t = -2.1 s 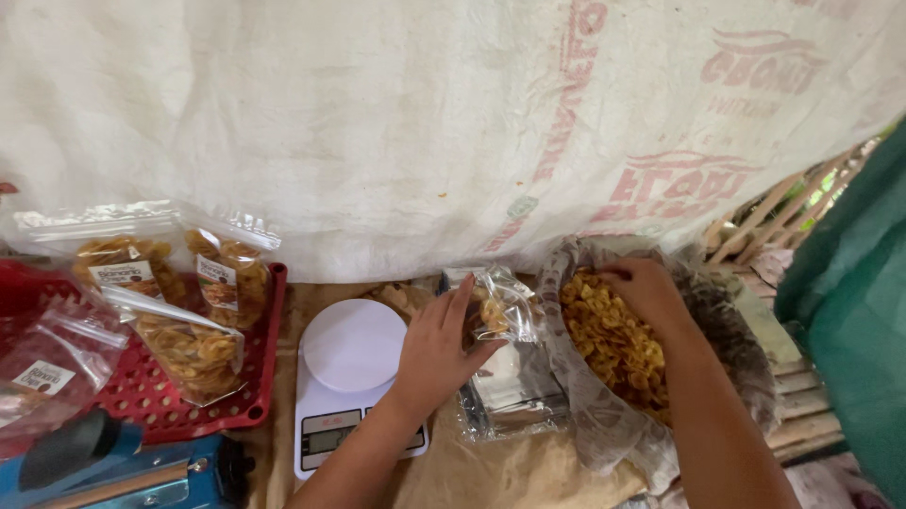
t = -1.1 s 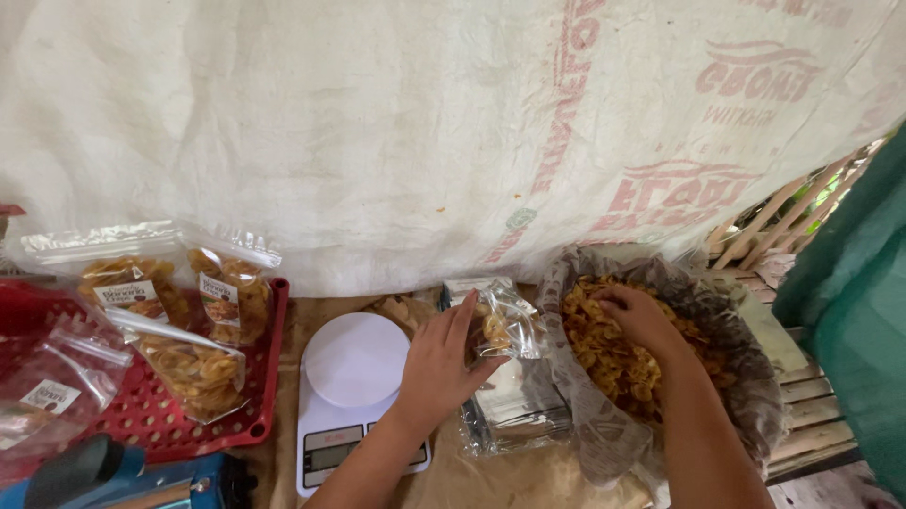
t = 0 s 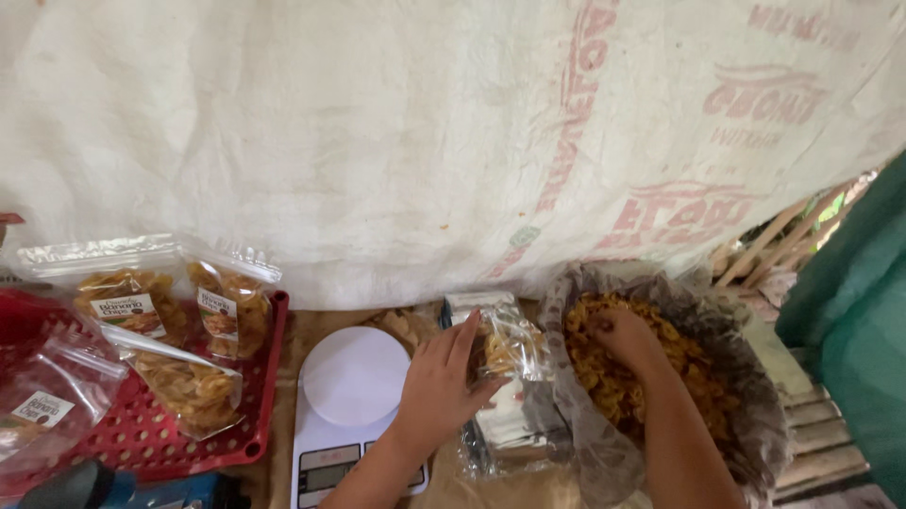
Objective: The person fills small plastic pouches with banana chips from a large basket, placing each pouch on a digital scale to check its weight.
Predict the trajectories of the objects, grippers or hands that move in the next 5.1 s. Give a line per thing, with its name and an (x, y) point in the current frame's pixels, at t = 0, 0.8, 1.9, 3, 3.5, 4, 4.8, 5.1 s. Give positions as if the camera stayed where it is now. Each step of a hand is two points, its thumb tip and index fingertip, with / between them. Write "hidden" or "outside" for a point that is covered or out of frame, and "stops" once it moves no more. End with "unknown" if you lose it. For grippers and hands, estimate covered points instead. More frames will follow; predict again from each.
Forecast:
clear silver-backed zip pouch of banana chips: (511, 348) (508, 336) (506, 334) stops
yellow banana chip: hidden (605, 297) (618, 287) (647, 286) (628, 294) (627, 295) (634, 295) (595, 287)
left hand: (506, 380)/(473, 308) (503, 372)/(469, 302) (500, 369)/(466, 297) stops
right hand: (595, 326)/(596, 319) (623, 298)/(614, 290) (633, 292)/(615, 284) (663, 289)/(647, 277) (643, 289)/(638, 289) (639, 295)/(637, 297) (638, 295)/(631, 293) (605, 288)/(596, 286)

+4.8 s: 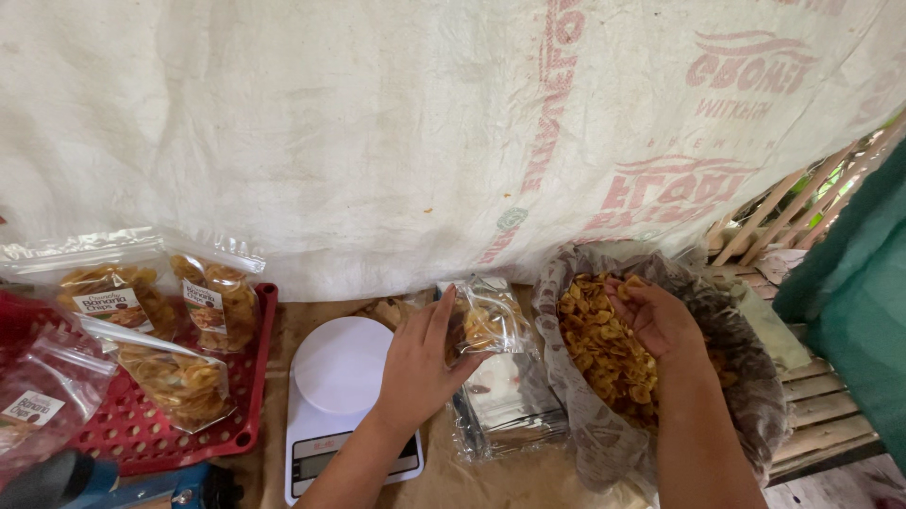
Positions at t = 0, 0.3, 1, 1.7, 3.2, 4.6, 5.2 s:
clear silver-backed zip pouch of banana chips: (488, 318) (492, 320) (476, 310) (449, 296) (435, 284) stops
yellow banana chip: (630, 284) (589, 277) hidden hidden hidden hidden hidden
left hand: (486, 355)/(447, 285) (488, 358)/(453, 286) (477, 350)/(433, 278) (475, 339)/(409, 269) (390, 290)/(393, 292) stops
right hand: (634, 284)/(628, 283) (599, 277)/(591, 276) (503, 282)/(494, 275) (473, 309)/(479, 294) (611, 307)/(612, 303) (593, 275)/(582, 260) (494, 244)/(485, 227)

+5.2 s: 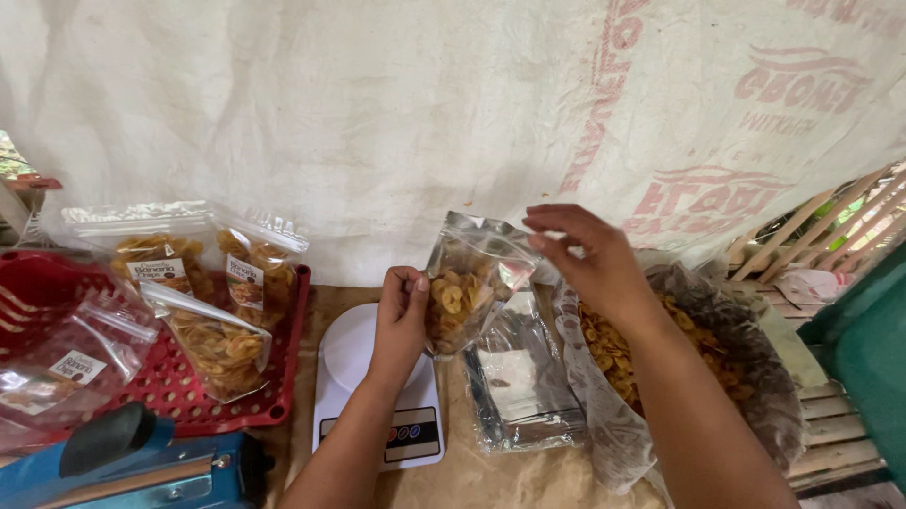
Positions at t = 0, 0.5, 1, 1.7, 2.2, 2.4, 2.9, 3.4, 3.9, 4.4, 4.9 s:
clear silver-backed zip pouch of banana chips: (470, 281) (467, 297) (455, 291) (450, 289) (455, 293) (455, 294) (456, 296) (456, 297) (461, 302) (467, 311) (470, 312)
yellow banana chip: hidden hidden hidden hidden hidden hidden hidden hidden (651, 340) (501, 255) hidden
left hand: (423, 280)/(423, 283) (441, 287)/(437, 291) (422, 279)/(417, 284) (416, 277)/(412, 280) (423, 277)/(420, 283) (423, 277)/(420, 282) (423, 277)/(420, 282) (422, 278)/(420, 283) (430, 285)/(427, 288) (438, 291)/(436, 291) (438, 293)/(436, 293)
right hand: (534, 240)/(526, 223) (504, 275)/(499, 271) (672, 329)/(680, 347) (674, 321)/(689, 306) (690, 332)/(677, 315) (684, 335)/(670, 319) (648, 329)/(643, 312) (654, 331)/(651, 318) (663, 345)/(660, 331) (516, 259)/(505, 238) (640, 281)/(642, 272)

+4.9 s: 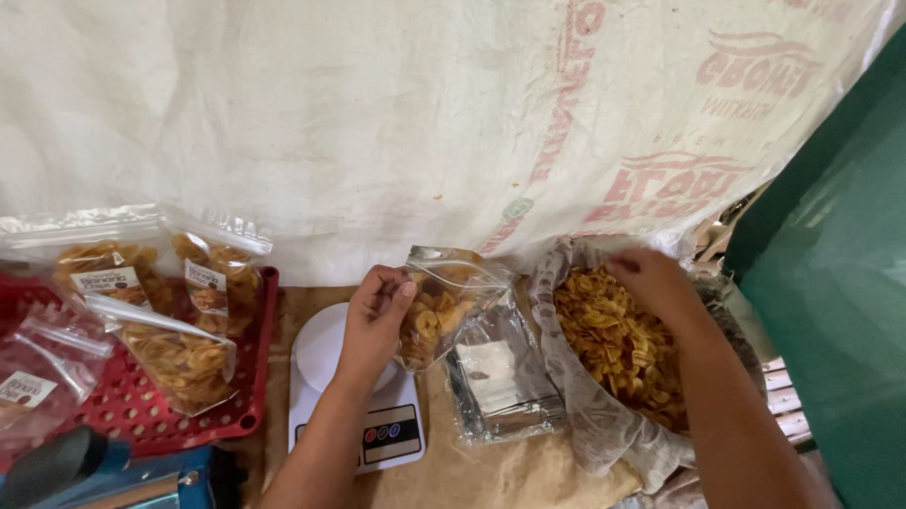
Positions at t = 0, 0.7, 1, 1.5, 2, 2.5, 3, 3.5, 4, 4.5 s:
clear silver-backed zip pouch of banana chips: (443, 304) (446, 304) (445, 305) (441, 313) (413, 282) (418, 283) (419, 283) (430, 291) (455, 311) (440, 297)
yellow banana chip: hidden (542, 257) (472, 268) (463, 275) hidden hidden hidden hidden hidden hidden
yellow banana chip: hidden hidden hidden hidden hidden hidden hidden (622, 327) (506, 257) hidden
left hand: (410, 286)/(408, 287) (417, 288)/(414, 289) (418, 289)/(414, 290) (417, 291)/(415, 292) (374, 267)/(371, 272) (379, 267)/(374, 274) (380, 269)/(376, 275) (395, 276)/(393, 281) (429, 293)/(426, 293) (408, 279)/(405, 285)
right hand: (608, 265)/(609, 255) (557, 253)/(550, 237) (476, 265)/(463, 246) (479, 272)/(459, 255) (631, 357)/(664, 340) (618, 308)/(630, 281) (621, 349)/(629, 340) (635, 328)/(630, 316) (522, 255)/(505, 230) (573, 262)/(568, 247)

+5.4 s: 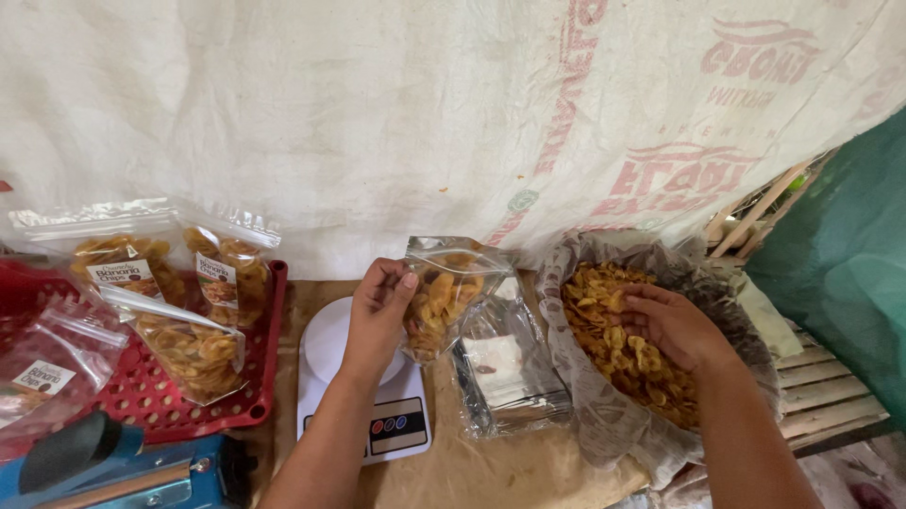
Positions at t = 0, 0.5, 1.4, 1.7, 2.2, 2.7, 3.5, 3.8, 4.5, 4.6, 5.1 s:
yellow banana chip: (617, 300) (634, 296) (480, 257) hidden hidden hidden hidden hidden hidden hidden hidden
small bunch of banana chips: hidden hidden hidden hidden (606, 284) (621, 281) (639, 290) (631, 286) (635, 290) (639, 288) (629, 279)
right hand: (632, 295)/(620, 293) (641, 300)/(632, 298) (487, 255)/(470, 235) (574, 253)/(567, 241) (617, 283)/(613, 274) (633, 280)/(627, 276) (646, 294)/(641, 289) (644, 298)/(631, 282) (647, 289)/(647, 287) (648, 292)/(647, 288) (640, 283)/(635, 282)

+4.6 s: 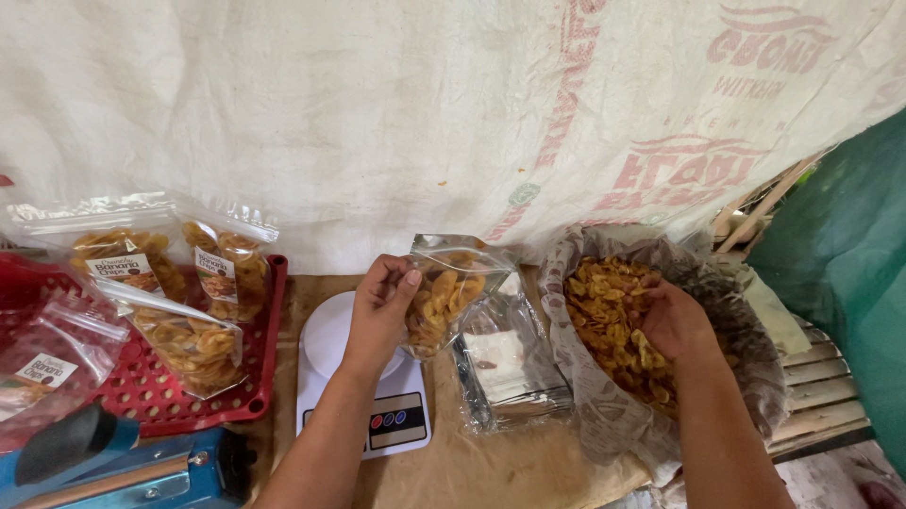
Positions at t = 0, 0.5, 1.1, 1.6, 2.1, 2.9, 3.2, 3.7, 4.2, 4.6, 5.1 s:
clear silver-backed zip pouch of banana chips: (449, 291) (449, 290) (445, 296) (446, 294) (444, 296) (444, 296) (442, 290) (428, 283) (431, 284) (443, 294) (441, 290)
small bunch of banana chips: (641, 286) (631, 276) (473, 246) (493, 224) (464, 236) hidden hidden hidden hidden hidden hidden
yellow banana chip: hidden hidden hidden hidden hidden hidden hidden hidden (635, 320) (535, 248) hidden
left hand: (417, 275)/(413, 276) (416, 275)/(413, 277) (417, 278)/(414, 277) (417, 276)/(418, 276) (416, 275)/(417, 276) (414, 275)/(414, 278) (405, 271)/(405, 275) (388, 268)/(386, 271) (392, 267)/(390, 272) (413, 276)/(409, 281) (408, 273)/(406, 276)
right hand: (651, 289)/(650, 285) (642, 281)/(637, 279) (483, 244)/(477, 231) (496, 218)/(478, 204) (469, 231)/(462, 222) (450, 230)/(439, 220) (481, 223)/(463, 213) (614, 347)/(611, 326) (646, 326)/(641, 312) (546, 257)/(539, 239) (584, 255)/(582, 239)

